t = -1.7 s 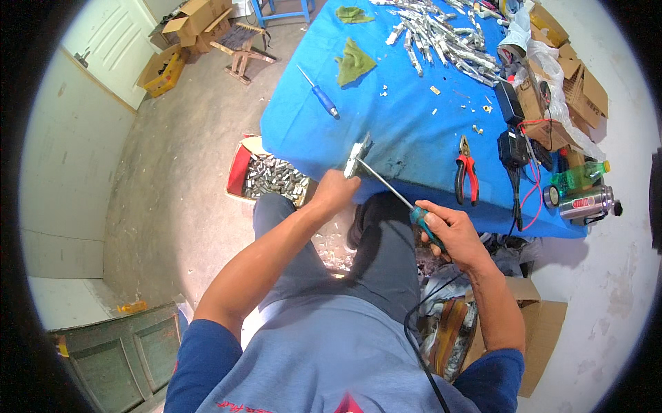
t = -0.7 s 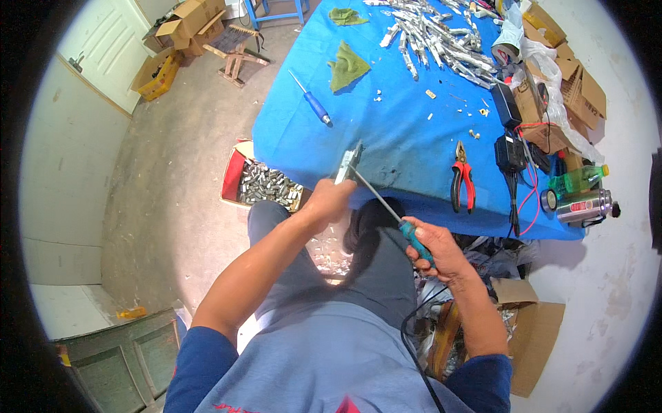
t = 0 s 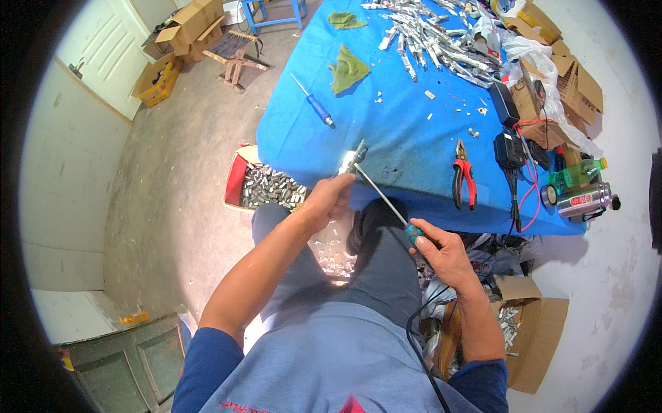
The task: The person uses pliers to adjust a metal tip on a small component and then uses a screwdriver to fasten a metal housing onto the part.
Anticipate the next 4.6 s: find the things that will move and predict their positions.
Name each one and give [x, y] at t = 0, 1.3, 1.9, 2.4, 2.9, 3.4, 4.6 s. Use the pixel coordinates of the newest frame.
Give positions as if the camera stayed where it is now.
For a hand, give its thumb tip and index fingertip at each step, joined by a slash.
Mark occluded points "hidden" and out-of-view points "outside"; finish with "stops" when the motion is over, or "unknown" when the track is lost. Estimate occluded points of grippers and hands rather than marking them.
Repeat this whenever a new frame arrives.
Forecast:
teal-handled screwdriver: [401, 219] [401, 205] [407, 209] [402, 202] [405, 202] [412, 190] [407, 205]
right hand: [417, 240]/[413, 221] [419, 225]/[414, 204] [424, 225]/[416, 213] [420, 214]/[410, 204] [424, 214]/[413, 206] [431, 204]/[424, 190] [428, 213]/[416, 207]

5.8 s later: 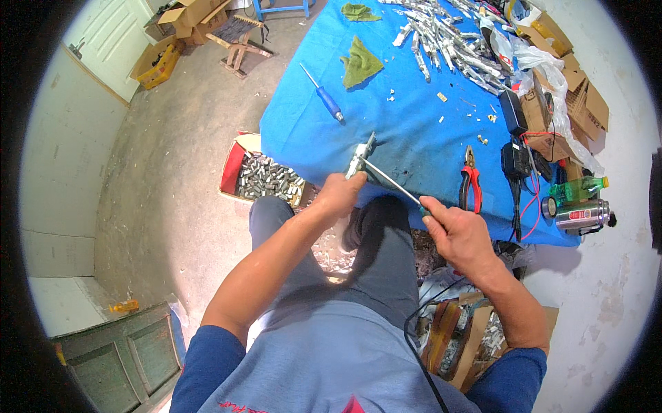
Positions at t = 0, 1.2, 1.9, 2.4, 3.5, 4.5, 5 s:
teal-handled screwdriver: [414, 199] [421, 201] [405, 200] [417, 175] [417, 180] [413, 175] [412, 173]
left hand: [363, 173]/[352, 192] [361, 171]/[342, 189] [357, 167]/[343, 190] [359, 166]/[343, 189] [354, 168]/[335, 188] [358, 173]/[343, 192] [358, 175]/[342, 194]
right hand: [426, 221]/[424, 201] [435, 222]/[426, 202] [419, 218]/[409, 201] [438, 186]/[423, 175] [440, 197]/[429, 184] [442, 194]/[431, 180] [440, 189]/[430, 174]

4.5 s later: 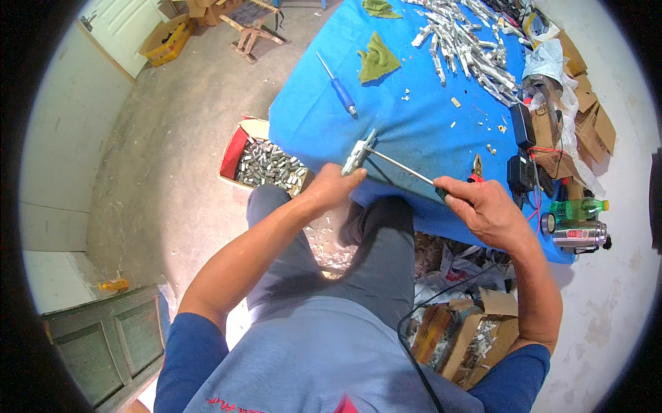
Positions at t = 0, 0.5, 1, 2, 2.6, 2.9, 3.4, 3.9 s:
teal-handled screwdriver: [427, 181] [426, 178] [428, 181] [425, 183] [410, 186] [419, 196] [474, 144] [443, 124]
slim component with metal housing: [357, 156] [357, 155] [356, 153] [353, 153] [355, 165] [349, 161] [356, 153] [374, 215]
left hand: [366, 170]/[349, 188] [365, 172]/[347, 190] [364, 170]/[347, 188] [363, 170]/[345, 186] [360, 185]/[347, 190] [355, 181]/[347, 191] [368, 177]/[349, 193] [383, 235]/[367, 247]
right hand: [452, 201]/[441, 186] [450, 196]/[440, 180] [447, 199]/[436, 180] [446, 190]/[433, 186] [427, 190]/[412, 187] [436, 212]/[425, 199] [475, 161]/[475, 151] [372, 210]/[378, 195]

